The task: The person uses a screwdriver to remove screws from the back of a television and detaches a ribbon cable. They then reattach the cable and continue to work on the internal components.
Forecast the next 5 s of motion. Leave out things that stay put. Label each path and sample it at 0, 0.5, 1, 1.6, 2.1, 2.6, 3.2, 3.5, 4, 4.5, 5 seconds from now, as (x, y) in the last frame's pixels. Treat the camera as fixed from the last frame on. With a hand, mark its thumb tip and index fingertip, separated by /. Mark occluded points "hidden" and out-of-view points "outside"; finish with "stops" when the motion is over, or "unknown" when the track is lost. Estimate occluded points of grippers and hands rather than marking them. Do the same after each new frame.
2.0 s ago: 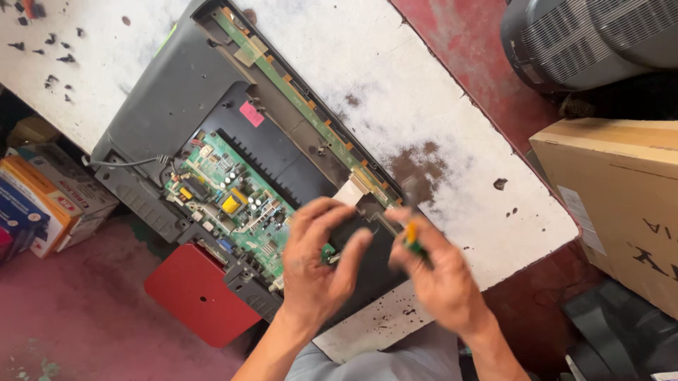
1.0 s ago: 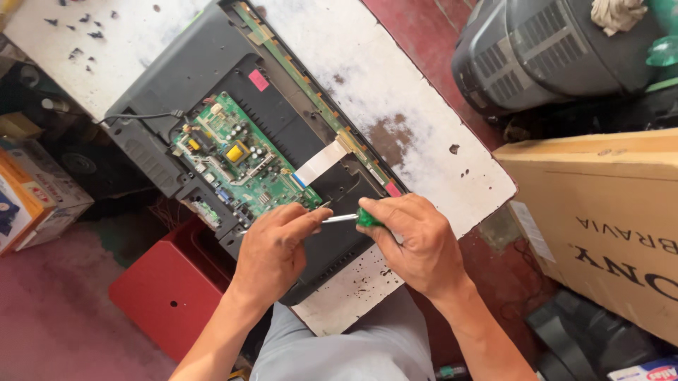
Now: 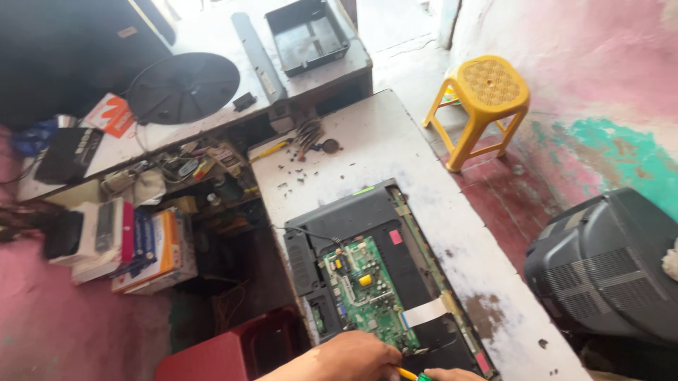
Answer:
green-handled screwdriver: (413, 376) outside (529, 358) (505, 343) (496, 337) (488, 324) (482, 316) (485, 320) (479, 314) (488, 324) (501, 334)
white ribbon cable: (425, 313) (425, 313) (466, 307) (468, 272) (462, 267) (462, 262) (457, 263) (455, 264) stops
left hand: (391, 375)/(397, 370) outside (440, 350)/(422, 327) (450, 340)/(440, 330) stops
right hand: outside/(434, 374) outside/(478, 371) (498, 358)/(501, 350) (474, 340)/(478, 334) (468, 338)/(472, 330) (465, 330)/(466, 325) (461, 326)/(462, 320) (462, 327)/(463, 322) (457, 325)/(458, 319) (461, 329)/(462, 324) (472, 339)/(473, 333)

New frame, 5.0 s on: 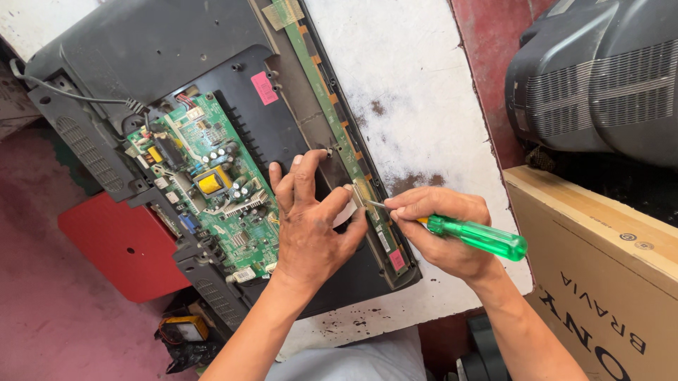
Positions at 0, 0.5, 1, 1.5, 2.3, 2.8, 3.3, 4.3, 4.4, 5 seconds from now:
green-handled screwdriver: (441, 225) (438, 226) (439, 231) (437, 247) (451, 239) (465, 247) (530, 287) outside outside (374, 352)
white ribbon cable: (344, 214) (348, 210) (348, 207) (350, 207) (346, 201) (351, 196) (334, 194) (313, 168) stops
left hand: (362, 212)/(351, 197) (363, 215)/(347, 181) (358, 209)/(340, 181) (359, 206)/(340, 180) (357, 210)/(335, 178) (358, 213)/(339, 187) (342, 217)/(322, 190) (72, 229)/(53, 211) (74, 231)/(62, 214) (187, 270)/(183, 244)
right hand: (396, 215)/(401, 211) (396, 219)/(402, 216) (395, 224)/(404, 219) (392, 235)/(398, 229) (400, 224)/(409, 224) (418, 223)/(431, 226) (484, 256)/(499, 256) outside outside (372, 329)/(363, 329)

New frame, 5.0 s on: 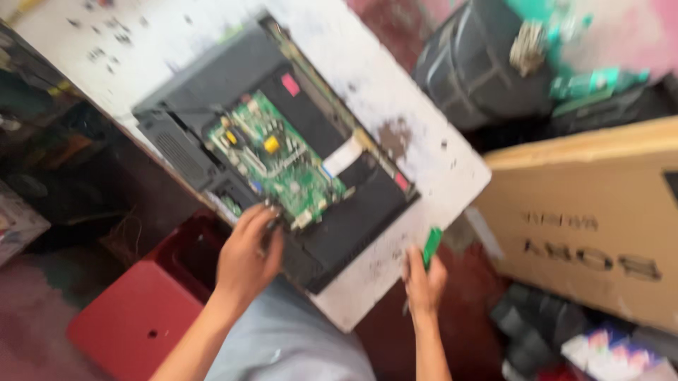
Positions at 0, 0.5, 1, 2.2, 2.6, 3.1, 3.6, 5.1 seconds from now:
green-handled screwdriver: (424, 262) (438, 281) (425, 190) (408, 156) (401, 167) stops
white ribbon cable: (343, 157) (371, 148) (362, 156) (361, 170) (357, 172) (356, 174) (353, 177) (353, 180)
left hand: (279, 226)/(272, 205) (373, 141)/(363, 139) (367, 143)/(364, 148) (365, 136)/(364, 145) (360, 137)/(360, 148) (359, 139)/(359, 151) (358, 142)/(358, 153) (356, 146)/(357, 158)
right hand: (414, 246)/(408, 253) (428, 262)/(424, 265) (407, 173)/(406, 169) (389, 139)/(385, 141) (382, 151)/(381, 151) (381, 152)/(381, 154) (379, 145)/(380, 147) (381, 154)/(382, 155)

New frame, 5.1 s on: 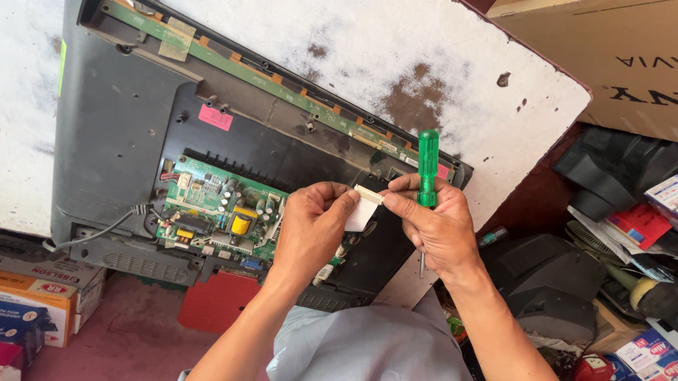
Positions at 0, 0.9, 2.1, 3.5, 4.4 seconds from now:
green-handled screwdriver: (427, 199) (425, 201) (460, 235) (439, 221) (439, 221)
white ribbon cable: (361, 210) (361, 211) (365, 224) (379, 200) (409, 183)
left hand: (354, 193)/(360, 199) (353, 195)/(358, 200) (352, 212)/(352, 211) (388, 215)/(389, 204) (413, 188)/(416, 161)
right hand: (392, 198)/(394, 189) (391, 200)/(393, 191) (453, 227)/(456, 244) (457, 203)/(452, 193) (455, 195)/(463, 187)

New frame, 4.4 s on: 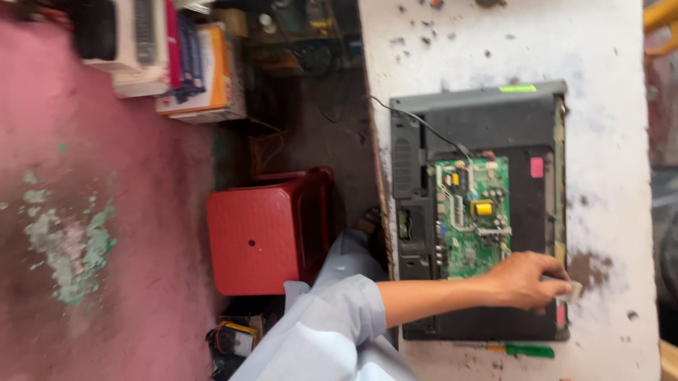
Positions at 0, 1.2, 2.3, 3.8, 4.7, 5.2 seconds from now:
green-handled screwdriver: (505, 349) (505, 349) (535, 370) (460, 354) outside outside
white ribbon cable: (564, 288) (547, 285) (553, 277) stops
left hand: (569, 289)/(567, 286) (532, 281)/(536, 273) (388, 212)/(381, 229) (456, 331)/(468, 341) (402, 373)/(446, 379) outside
right hand: (542, 350)/(550, 351) outside (539, 372)/outside (470, 379)/(470, 371) outside outside

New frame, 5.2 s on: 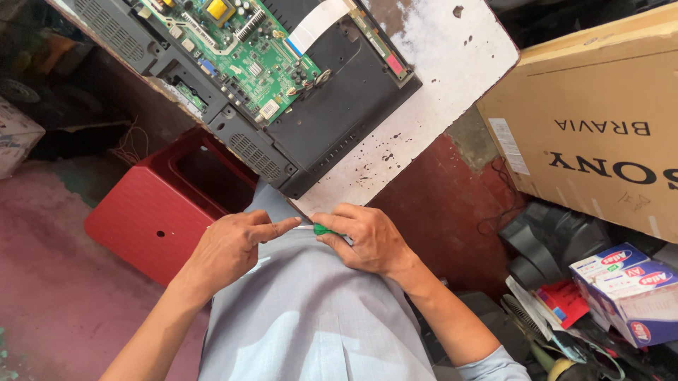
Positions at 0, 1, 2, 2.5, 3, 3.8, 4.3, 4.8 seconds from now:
green-handled screwdriver: (318, 229) (285, 253) (325, 153) (312, 146) (318, 138) (327, 128) (324, 118) (324, 103)
left hand: (254, 240)/(297, 219) (274, 263)/(272, 245) (247, 202)/(249, 192) (294, 153)/(298, 128) (348, 112)/(355, 105) (336, 129)/(350, 112) (334, 109)/(339, 105) (318, 101)/(336, 84)
right hand: (319, 238)/(314, 217) (298, 262)/(297, 245) (330, 152)/(347, 148) (308, 138)/(292, 132) (327, 106)/(345, 139) (324, 139)/(314, 120) (319, 132)/(299, 106) (317, 114)/(312, 82)

